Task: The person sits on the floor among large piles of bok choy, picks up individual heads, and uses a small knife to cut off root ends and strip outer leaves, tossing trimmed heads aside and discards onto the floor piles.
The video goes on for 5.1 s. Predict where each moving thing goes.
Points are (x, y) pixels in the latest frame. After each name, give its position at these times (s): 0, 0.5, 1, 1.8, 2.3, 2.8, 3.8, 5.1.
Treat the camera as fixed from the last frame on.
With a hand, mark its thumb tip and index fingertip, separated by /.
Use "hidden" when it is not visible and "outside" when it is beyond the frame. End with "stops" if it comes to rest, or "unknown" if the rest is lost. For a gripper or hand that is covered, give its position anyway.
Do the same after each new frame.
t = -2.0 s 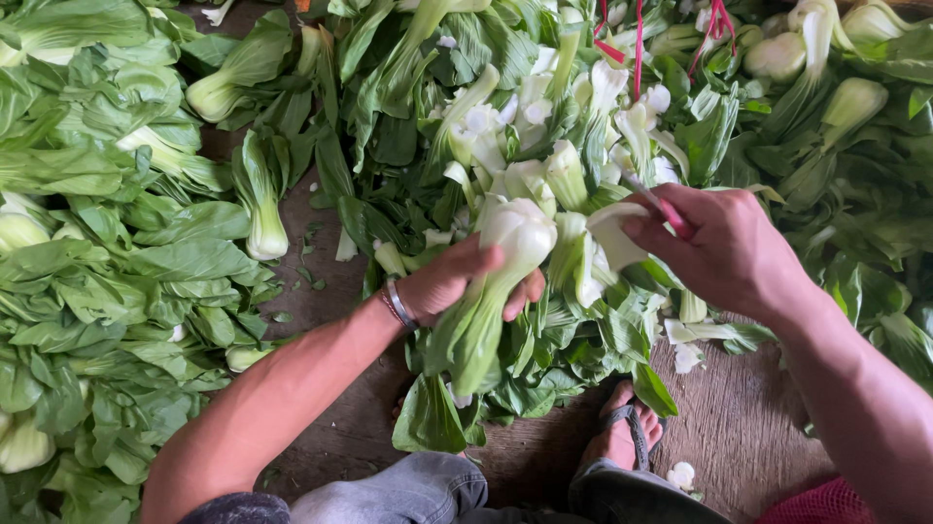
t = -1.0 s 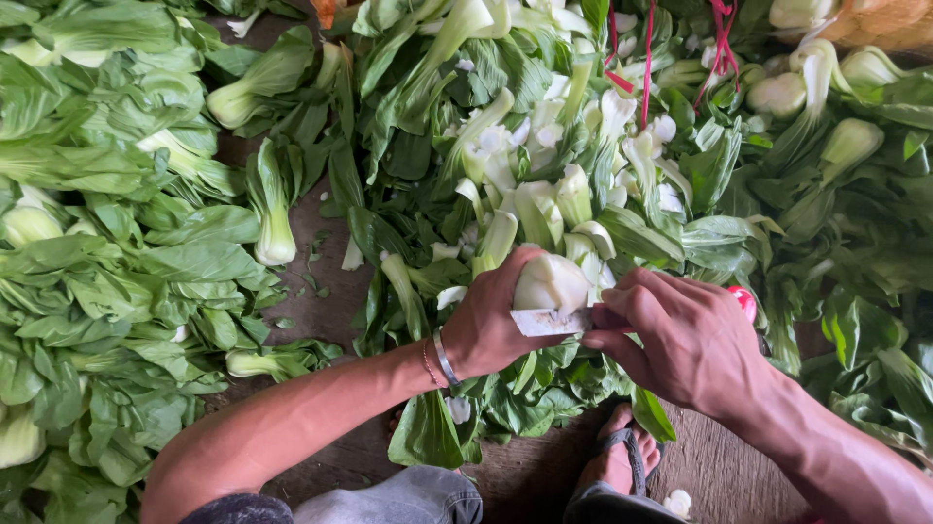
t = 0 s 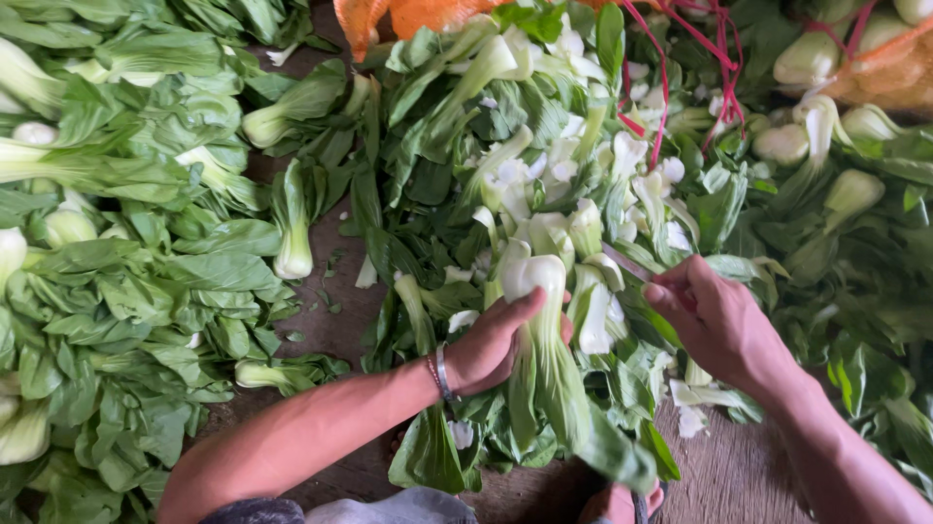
small red-handled knife: (634, 268) hidden hidden (894, 391) (923, 412) (780, 349) hidden (796, 310)
bok choy head with a plump white base: (545, 338) (554, 380) hidden hidden hidden hidden hidden hidden
loose bok choy stalk cluster: hidden hidden hidden hidden hidden (704, 242) (475, 258) (475, 258)
left hand: (545, 313)/(563, 301) (555, 387)/(558, 385) (327, 159)/(356, 164) (486, 308)/(492, 304) (510, 329)/(514, 325) (581, 372)/(576, 363) (522, 425)/(517, 420) (589, 339)/(616, 280)
right hand: (655, 296)/(672, 288) (679, 297)/(682, 308) (684, 289)/(687, 301) (858, 370)/(905, 381) (846, 320)/(870, 308) (732, 339)/(738, 277) (802, 234)/(837, 230) (742, 305)/(777, 310)

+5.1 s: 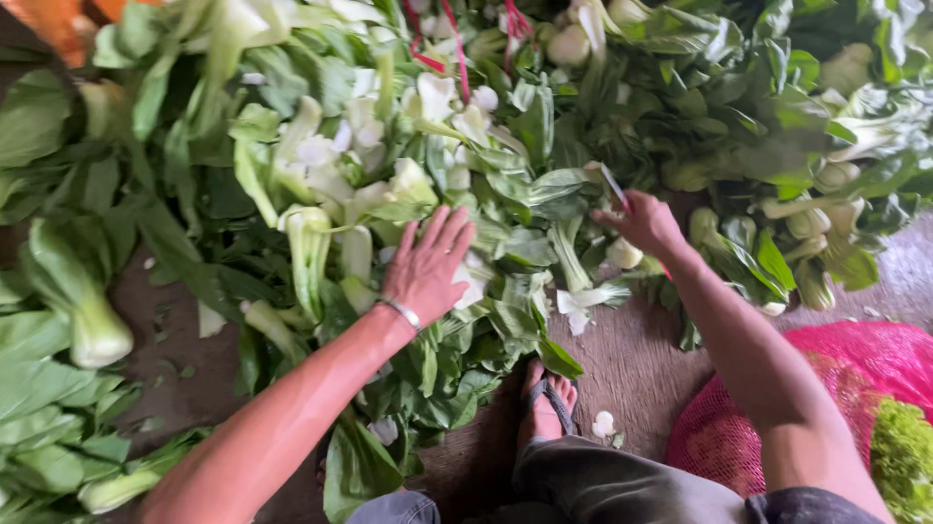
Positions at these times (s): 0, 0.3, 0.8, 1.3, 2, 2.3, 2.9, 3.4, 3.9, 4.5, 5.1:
small red-handled knife: (618, 194) (667, 222) (652, 298) (552, 287) (558, 169) (528, 215) (463, 310) (464, 332) (476, 233) (463, 350) (459, 355)
pale green bok choy head: (624, 247) (624, 247) (671, 226) (505, 300) (265, 395) (266, 342) (330, 308) (370, 323) (368, 343) (389, 339) (386, 345)
left hand: (463, 288)/(467, 222) (467, 294)/(462, 229) (470, 301)/(461, 232) (434, 238)/(511, 274) (492, 360)/(479, 282) (448, 326)/(434, 251) (467, 347)/(452, 284) (461, 363)/(447, 310) (453, 378)/(447, 317) (462, 375)/(451, 325) (455, 370)/(442, 317)
right hand: (576, 205)/(606, 198) (638, 237)/(665, 236) (617, 255)/(660, 245) (537, 301)/(525, 258) (512, 198)/(507, 203) (488, 242)/(500, 213) (473, 336)/(473, 291) (481, 350)/(481, 305) (508, 254)/(510, 241) (476, 372)/(480, 328) (473, 373)/(479, 330)

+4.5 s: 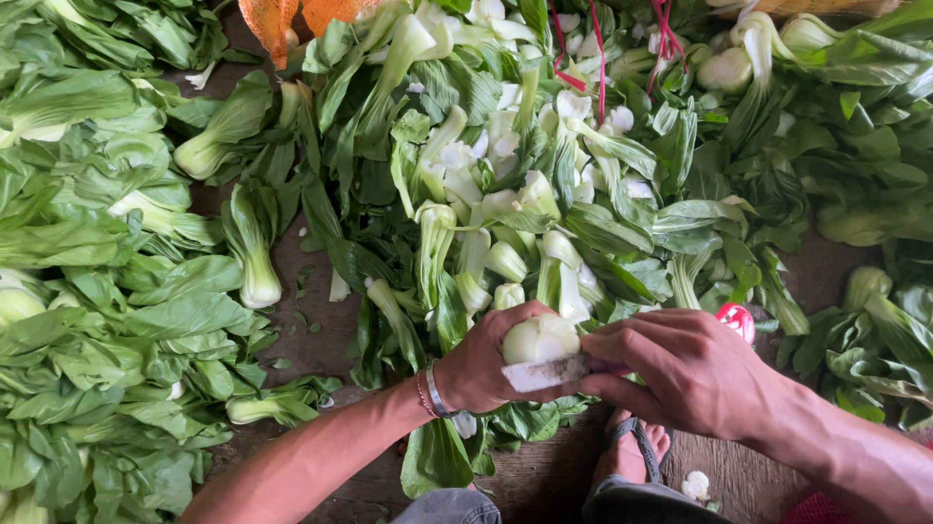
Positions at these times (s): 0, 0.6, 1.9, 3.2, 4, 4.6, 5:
small red-handled knife: (577, 368) (572, 372) hidden (770, 199) (610, 209) (627, 265) (637, 300)
pale green bok choy head: (539, 344) (536, 345) (528, 294) hidden hidden hidden hidden
left hand: (568, 392)/(564, 340) (559, 386)/(555, 331) (527, 296)/(512, 286) (441, 280)/(450, 270) (446, 337)/(451, 318) (432, 347)/(441, 325) (426, 343)/(436, 324)
right hand: (587, 393)/(599, 350) (583, 393)/(598, 352) (638, 283)/(622, 250) (770, 207)/(772, 205) (608, 202)/(601, 189) (651, 197)/(675, 168) (655, 249)/(648, 243)

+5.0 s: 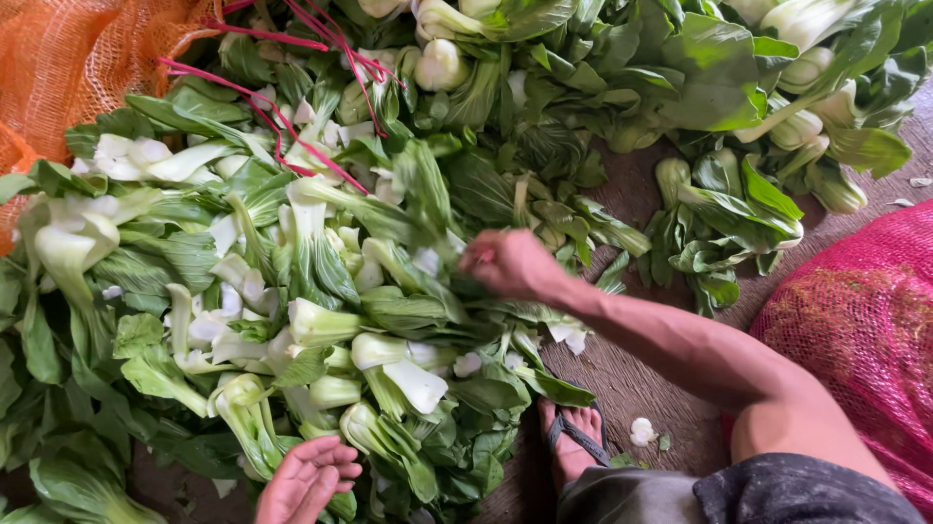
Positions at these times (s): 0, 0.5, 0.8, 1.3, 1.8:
small red-handled knife: (492, 310) (527, 335) (563, 180) (460, 327) (410, 405)
small bok choy head: hidden (520, 196) (520, 196) (416, 313) (280, 462)
green bok choy leaf: hidden (447, 271) (466, 244) hidden hidden
left hand: (332, 473)/(337, 442) (333, 460)/(340, 431) (327, 463)/(334, 433) (357, 455)/(373, 414) (299, 478)/(264, 415)
right hand: (475, 261)/(468, 255) (467, 278)/(460, 262) (539, 215)/(552, 202) (451, 348)/(465, 328) (418, 444)/(409, 398)

